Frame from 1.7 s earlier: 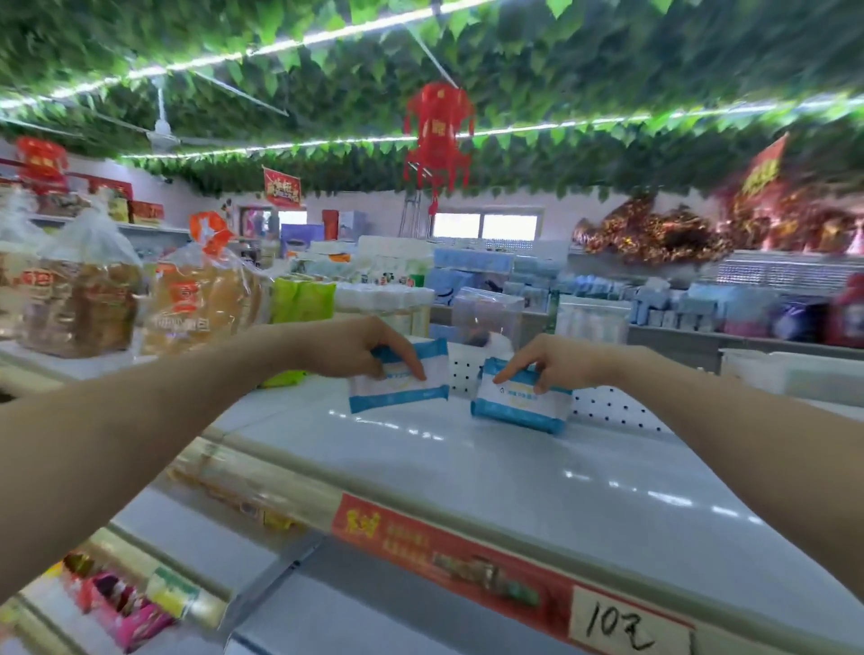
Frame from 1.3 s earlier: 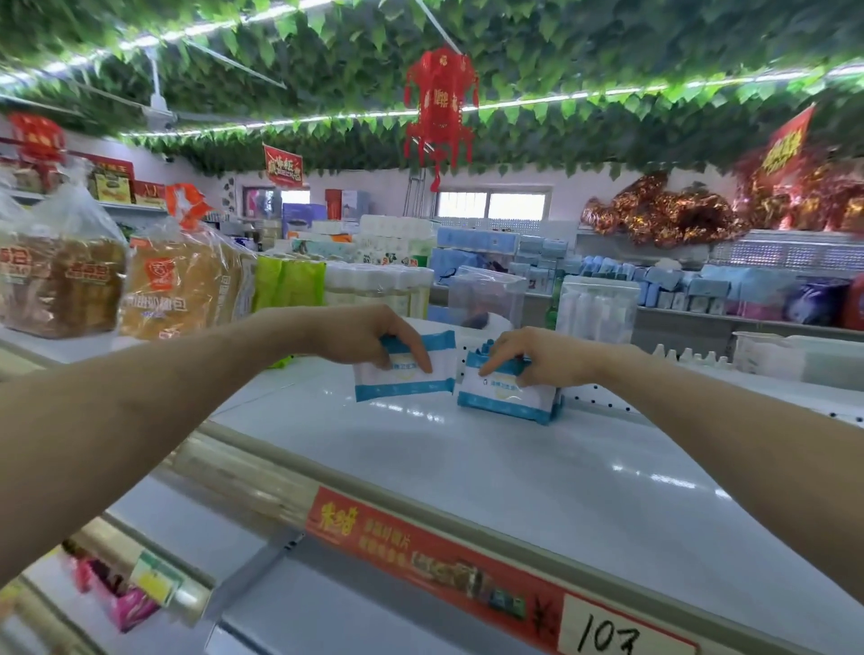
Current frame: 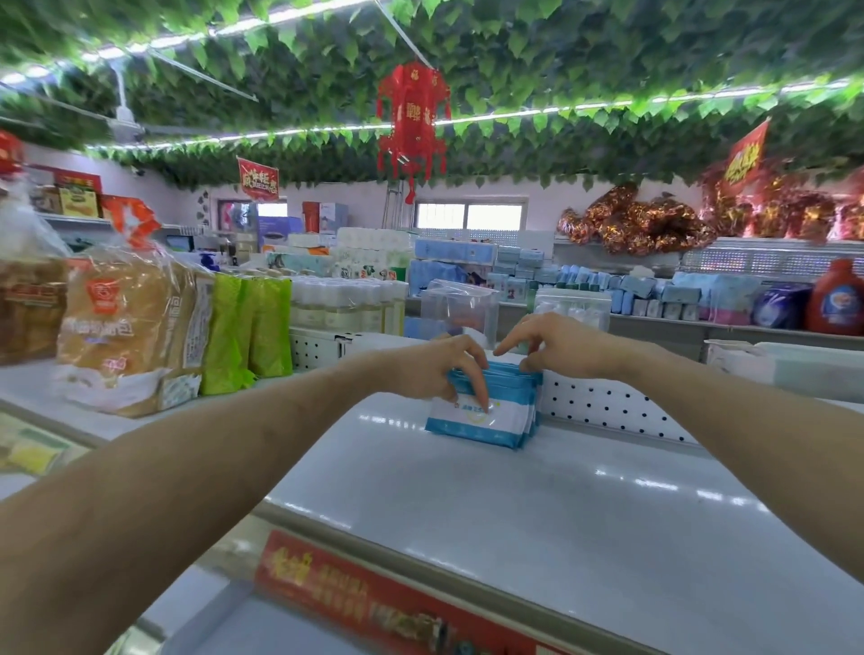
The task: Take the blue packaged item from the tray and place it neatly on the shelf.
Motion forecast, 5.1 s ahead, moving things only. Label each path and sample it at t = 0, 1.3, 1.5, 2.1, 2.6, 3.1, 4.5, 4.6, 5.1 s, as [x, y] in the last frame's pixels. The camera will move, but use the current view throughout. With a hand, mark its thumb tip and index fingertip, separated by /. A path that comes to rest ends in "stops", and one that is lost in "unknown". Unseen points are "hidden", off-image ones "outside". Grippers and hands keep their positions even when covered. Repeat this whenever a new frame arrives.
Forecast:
right hand: [521, 364]/[497, 354] outside outside outside outside outside outside outside [24, 472]/outside

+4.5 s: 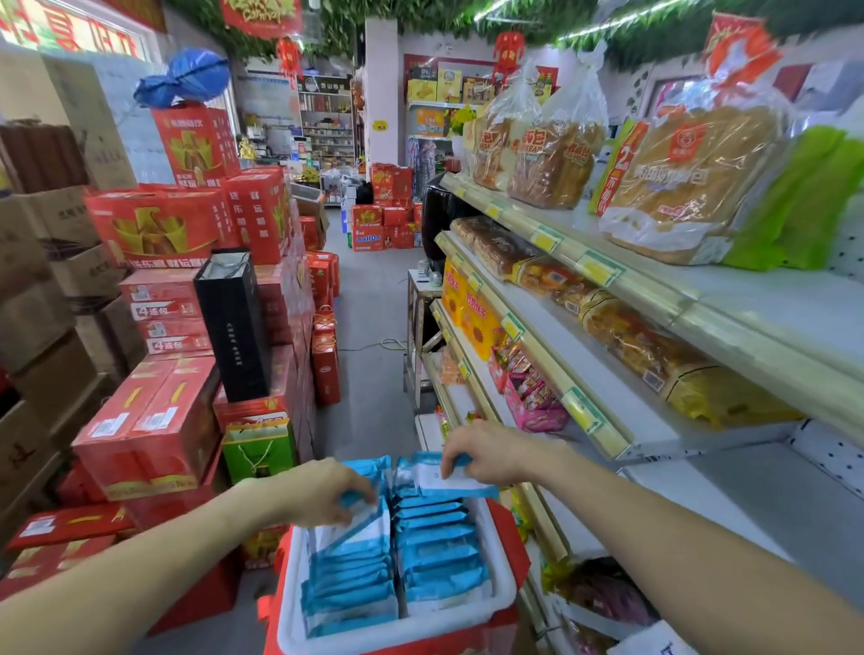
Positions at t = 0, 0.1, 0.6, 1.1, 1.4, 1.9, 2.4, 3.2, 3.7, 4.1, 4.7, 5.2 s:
blue and white wipes packet: [351, 500] [351, 467] [488, 289] [805, 231] outside outside outside outside outside outside hidden hidden
blue and white wipes packet: [450, 475] [466, 437] [645, 271] outside outside outside outside hidden hidden hidden hidden hidden
left hand: [348, 514]/[376, 503] [352, 467]/[379, 462] [483, 280]/[516, 286] [791, 226]/[862, 237] outside outside outside outside outside outside [467, 275]/[484, 274] [345, 513]/[361, 505]
right hand: [477, 460]/[448, 476] [487, 423]/[459, 437] [668, 268]/[634, 267] outside outside outside outside outside outside outside [542, 296]/[530, 302] [458, 525]/[440, 521]

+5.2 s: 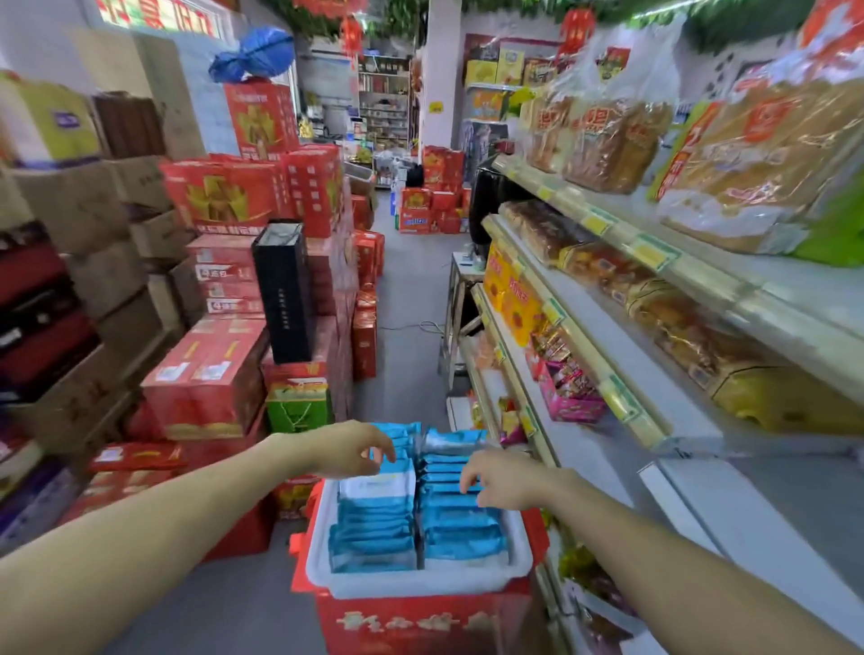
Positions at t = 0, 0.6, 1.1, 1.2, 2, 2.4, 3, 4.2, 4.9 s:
blue and white wipes packet: hidden hidden hidden hidden [383, 488] [382, 431] [500, 250] outside outside
blue and white wipes packet: hidden hidden [452, 476] [451, 477] [466, 478] [503, 449] [652, 279] outside outside
left hand: [375, 466]/[389, 461] [362, 479]/[376, 475] [368, 482]/[381, 478] [367, 485]/[383, 482] [365, 488]/[397, 498] [373, 424]/[418, 421] [494, 241]/[538, 251] outside outside
right hand: [480, 493]/[463, 487] [471, 505]/[454, 513] [475, 499]/[450, 500] [471, 499]/[449, 501] [481, 474]/[451, 468] [516, 440]/[485, 439] [672, 272]/[625, 273] outside unknown

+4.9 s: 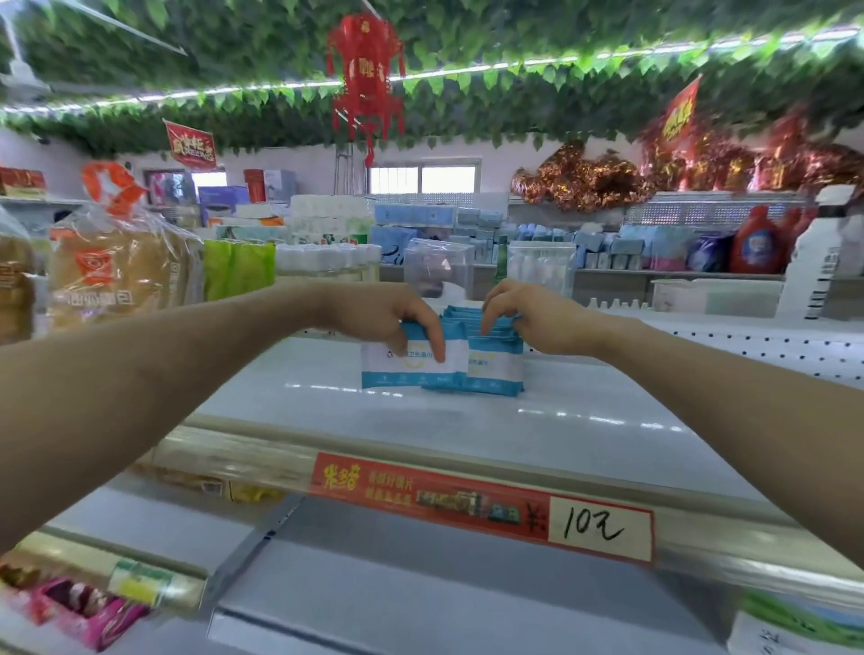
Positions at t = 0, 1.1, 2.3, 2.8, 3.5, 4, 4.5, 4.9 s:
blue and white wipes packet: [414, 358] [467, 372] hidden hidden hidden hidden hidden hidden
left hand: [408, 348]/[445, 353] [421, 349]/[450, 345] outside outside outside outside outside outside
right hand: [524, 323]/[485, 336] [539, 309]/[507, 322] outside outside outside outside outside outside

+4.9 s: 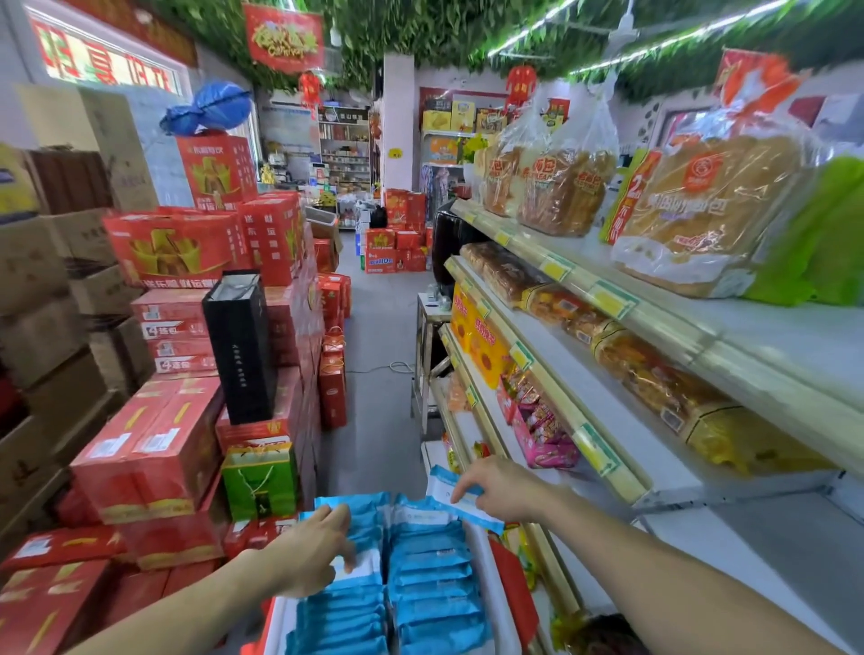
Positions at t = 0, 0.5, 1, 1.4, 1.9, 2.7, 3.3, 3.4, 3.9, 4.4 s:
blue and white wipes packet: [347, 556] [356, 525] [365, 491] [429, 362] [612, 259] outside outside outside outside outside
blue and white wipes packet: [466, 500] [462, 500] [484, 455] [548, 353] [817, 293] outside outside outside outside hidden
right hand: [489, 492]/[455, 501] [489, 493]/[452, 501] [500, 442]/[466, 453] [565, 341]/[518, 348] [847, 289]/[764, 281] outside outside outside unknown

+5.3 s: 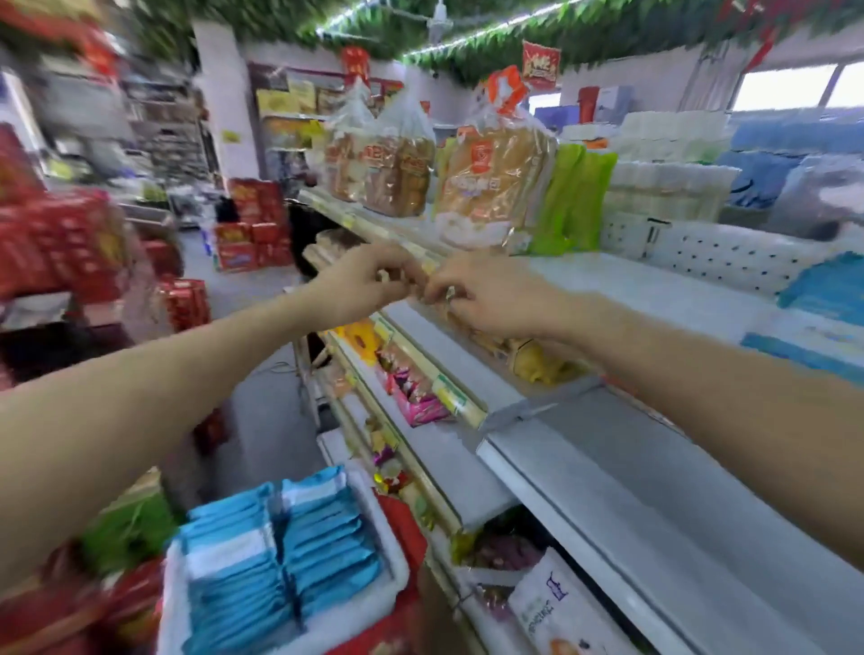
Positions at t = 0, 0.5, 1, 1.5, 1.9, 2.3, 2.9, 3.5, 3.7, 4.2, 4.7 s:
blue and white wipes packet: hidden hidden hidden hidden [244, 646] [247, 643] [241, 623] [317, 301] [423, 257] [765, 218] outside
blue and white wipes packet: hidden hidden hidden hidden [337, 595] [348, 509] [365, 454] [447, 290] [576, 239] outside outside
left hand: [405, 293]/[423, 291] [231, 575]/[251, 562] [228, 646]/[253, 623] [227, 641]/[250, 625] [228, 636]/[254, 623] [225, 653]/[261, 641] [234, 601]/[266, 599] [301, 290]/[335, 297] [414, 241]/[444, 252] [741, 206]/[802, 215] outside
right hand: [457, 301]/[430, 303] [359, 537]/[342, 547] [366, 577]/[345, 594] [359, 581]/[333, 608] [356, 565]/[330, 599] [356, 487]/[334, 511] [371, 437]/[347, 460] [453, 278]/[426, 289] [590, 231]/[557, 240] outside outside

